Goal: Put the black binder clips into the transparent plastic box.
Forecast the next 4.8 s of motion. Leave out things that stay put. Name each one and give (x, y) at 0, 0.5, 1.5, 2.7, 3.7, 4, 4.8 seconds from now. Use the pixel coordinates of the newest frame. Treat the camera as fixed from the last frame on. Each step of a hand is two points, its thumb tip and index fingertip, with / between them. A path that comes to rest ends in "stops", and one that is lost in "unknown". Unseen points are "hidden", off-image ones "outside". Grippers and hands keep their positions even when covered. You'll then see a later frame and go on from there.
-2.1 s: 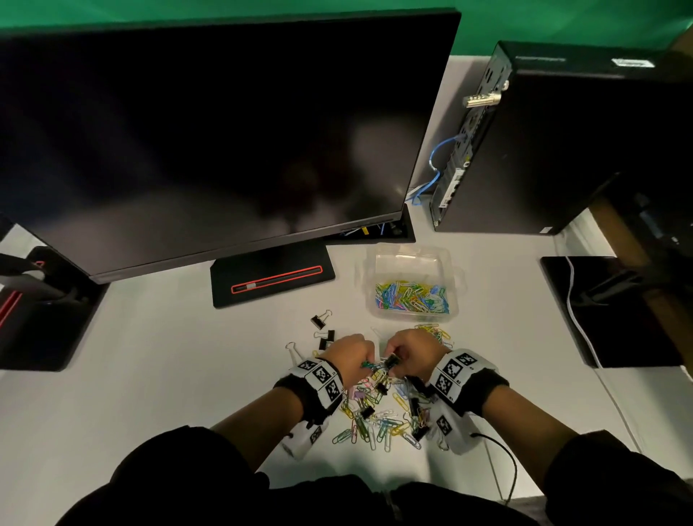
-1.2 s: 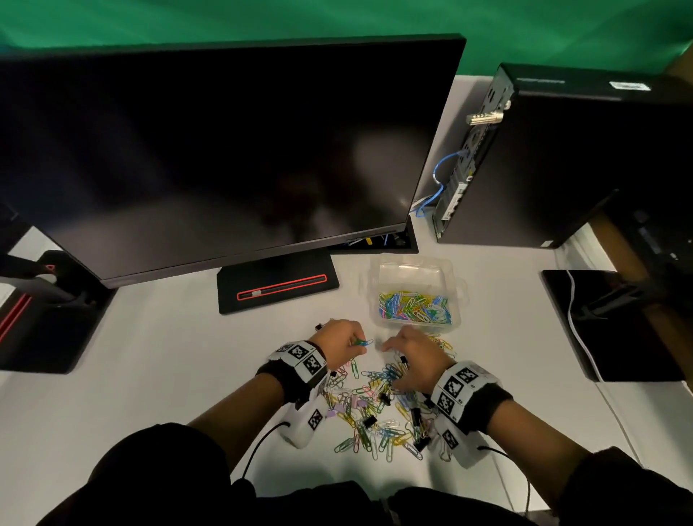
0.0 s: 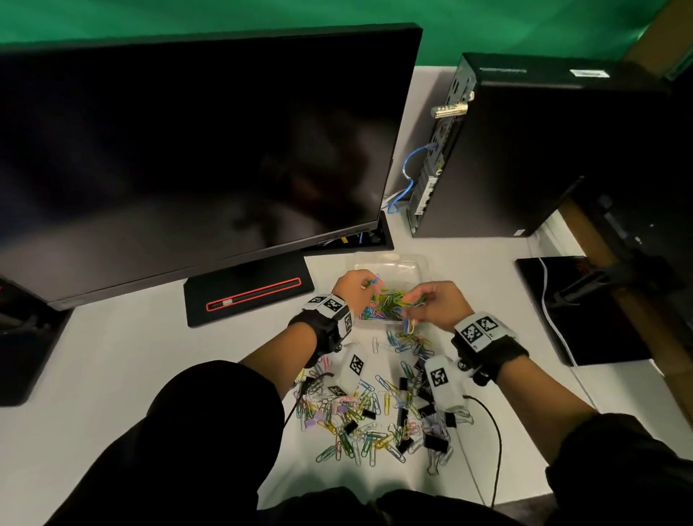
transparent plastic box: (388, 284) (387, 285) (364, 296) stops
left hand: (377, 285)/(380, 289) (368, 305)/(381, 303) (366, 359)/(381, 341) (332, 325)/(353, 315) (351, 381)/(350, 381) (314, 367)/(312, 370) (266, 381)/(258, 364)
right hand: (403, 316)/(405, 306) (416, 307)/(396, 298) (413, 340)/(420, 330) (390, 380)/(371, 355) (379, 403)/(364, 371) (387, 392)/(382, 387) (392, 311)/(385, 310)

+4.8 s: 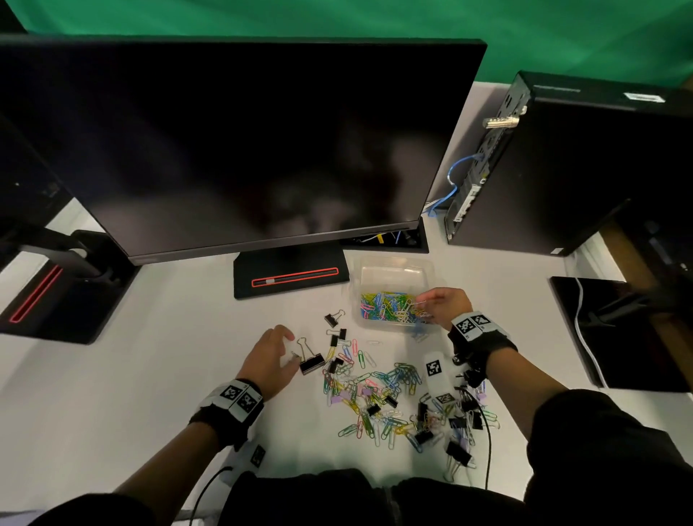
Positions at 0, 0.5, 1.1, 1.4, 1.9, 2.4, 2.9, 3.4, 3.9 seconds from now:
large black binder clip: (312, 363) (334, 365) (328, 360) (323, 361) (315, 363) (306, 365) (310, 363) hidden hidden
purple binder clip: hidden hidden hidden hidden hidden (328, 397) (328, 397) (327, 395) (346, 379)
left hand: (299, 355)/(294, 338) (343, 364)/(347, 354) (334, 369)/(337, 346) (348, 394)/(352, 373) (338, 383)/(346, 369) (298, 376)/(305, 358) (322, 372)/(324, 343) (334, 393)/(343, 387) (349, 378)/(349, 374)
right hand: (423, 309)/(416, 305) (411, 326)/(402, 321) (365, 394)/(368, 391) (404, 366)/(404, 364) (439, 361)/(437, 347) (357, 394)/(361, 381) (396, 375)/(405, 369) (447, 363)/(455, 360) (402, 406)/(387, 392)

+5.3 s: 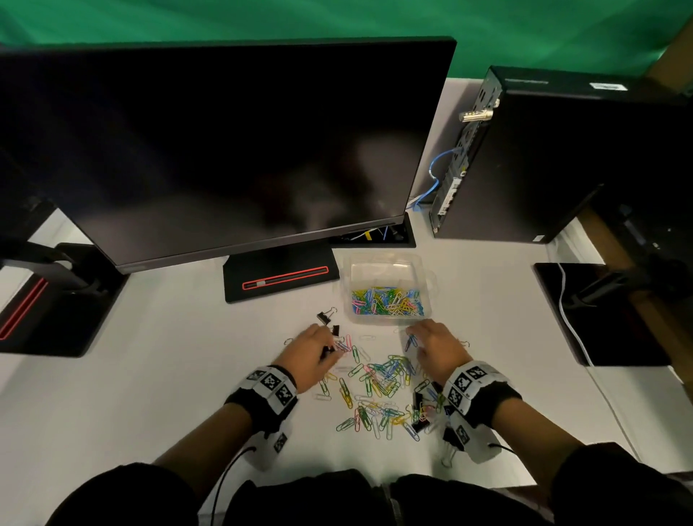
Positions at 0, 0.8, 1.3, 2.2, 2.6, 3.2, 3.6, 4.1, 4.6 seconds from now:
bunch of colored paper clips: (379, 390) (379, 390) (379, 390) (342, 389) (350, 396) (370, 403) (370, 410) (378, 416) (385, 396)
small black binder clip: hidden (326, 351) (339, 342) (340, 345) (341, 346) (319, 336) stops
left hand: (340, 348)/(332, 345) (320, 346)/(317, 333) (331, 349)/(330, 341) (295, 332)/(297, 320) (299, 368)/(309, 355) (321, 356)/(325, 330) (285, 369)/(311, 348) (342, 406)/(342, 359) (383, 421)/(378, 367)
right hand: (423, 348)/(409, 328) (355, 352)/(343, 347) (354, 361)/(350, 353) (345, 368)/(312, 349) (373, 389)/(343, 382) (390, 377)/(361, 361) (333, 407)/(309, 386) (380, 394)/(368, 365) (389, 412)/(383, 363)

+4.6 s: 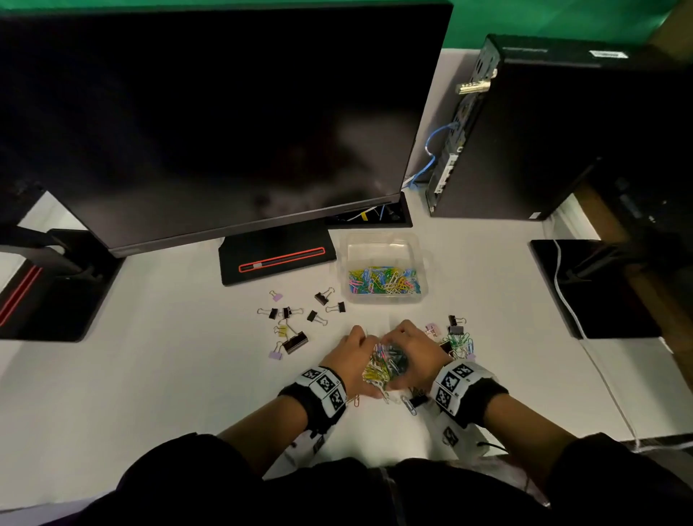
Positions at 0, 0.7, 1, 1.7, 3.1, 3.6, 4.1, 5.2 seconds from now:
bunch of colored paper clips: (383, 364) (383, 344) (390, 284) (385, 275) hidden hidden hidden hidden
left hand: (382, 396)/(376, 345) (365, 324)/(368, 325) (370, 279)/(376, 283) (366, 264)/(376, 263) (340, 405)/(340, 335) (369, 382)/(368, 352) (341, 353)/(354, 345) (344, 346)/(347, 336)
right hand: (388, 387)/(381, 341) (399, 340)/(397, 335) (403, 292)/(404, 288) (416, 272)/(399, 268) (401, 396)/(379, 344) (375, 381)/(369, 363) (396, 340)/(393, 336) (382, 400)/(370, 334)

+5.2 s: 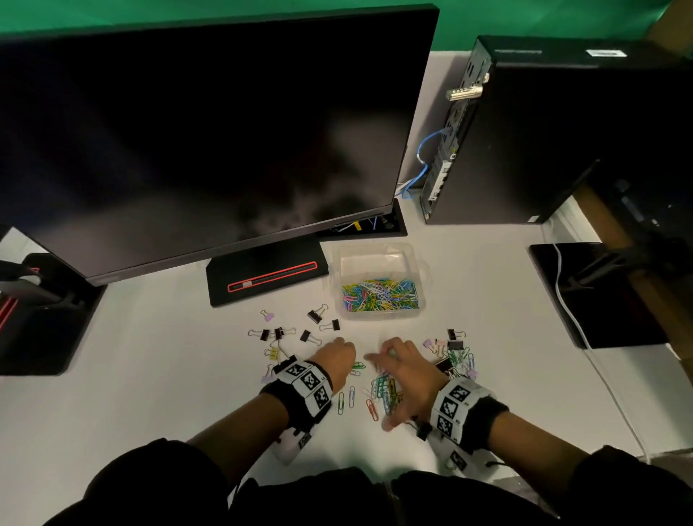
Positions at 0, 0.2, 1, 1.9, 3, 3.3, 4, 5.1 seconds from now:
small bunch of colored paper clips: (383, 390) (384, 387) (386, 381) (404, 280) hidden hidden hidden hidden
left hand: (339, 367)/(342, 355) (346, 354)/(346, 346) (356, 283)/(365, 283) (340, 414)/(345, 353) (363, 413)/(367, 367) (350, 409)/(350, 368) (363, 396)/(362, 379) (346, 399)/(356, 366)
right hand: (380, 425)/(366, 354) (378, 415)/(363, 366) (385, 391)/(379, 385) (397, 285)/(391, 274) (390, 385)/(365, 364) (376, 413)/(375, 365) (378, 394)/(372, 391) (395, 333)/(380, 311)

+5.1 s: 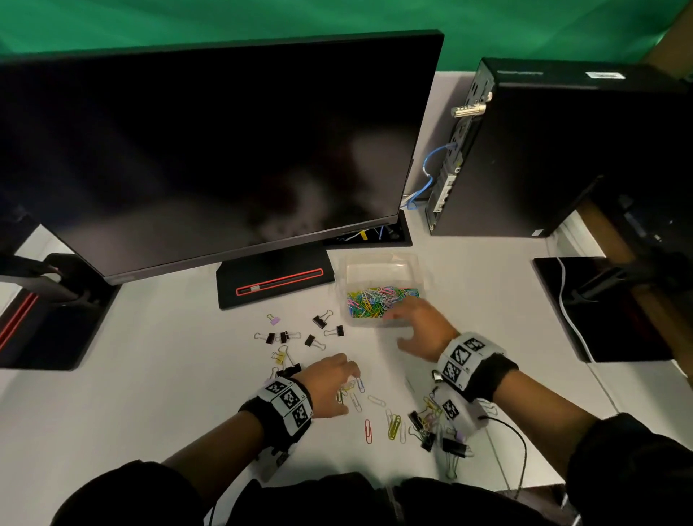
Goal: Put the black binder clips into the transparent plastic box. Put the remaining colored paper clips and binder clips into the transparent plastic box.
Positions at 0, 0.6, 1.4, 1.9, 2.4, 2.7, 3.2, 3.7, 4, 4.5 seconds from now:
left hand: (348, 404)/(359, 372) (355, 398)/(372, 371) (338, 404)/(364, 376) (354, 400)/(355, 391) (347, 393)/(346, 386) (338, 385)/(346, 383) (333, 383)/(345, 383) (336, 388)/(342, 381) (338, 391)/(347, 386) (371, 317)/(375, 311)
right hand: (398, 340)/(384, 318) (394, 433)/(371, 401) (396, 415)/(390, 413) (399, 410)/(391, 408) (407, 391)/(396, 386) (402, 323)/(394, 316) (389, 317)/(380, 310) (406, 346)/(399, 341) (410, 393)/(411, 367) (412, 386)/(406, 385)

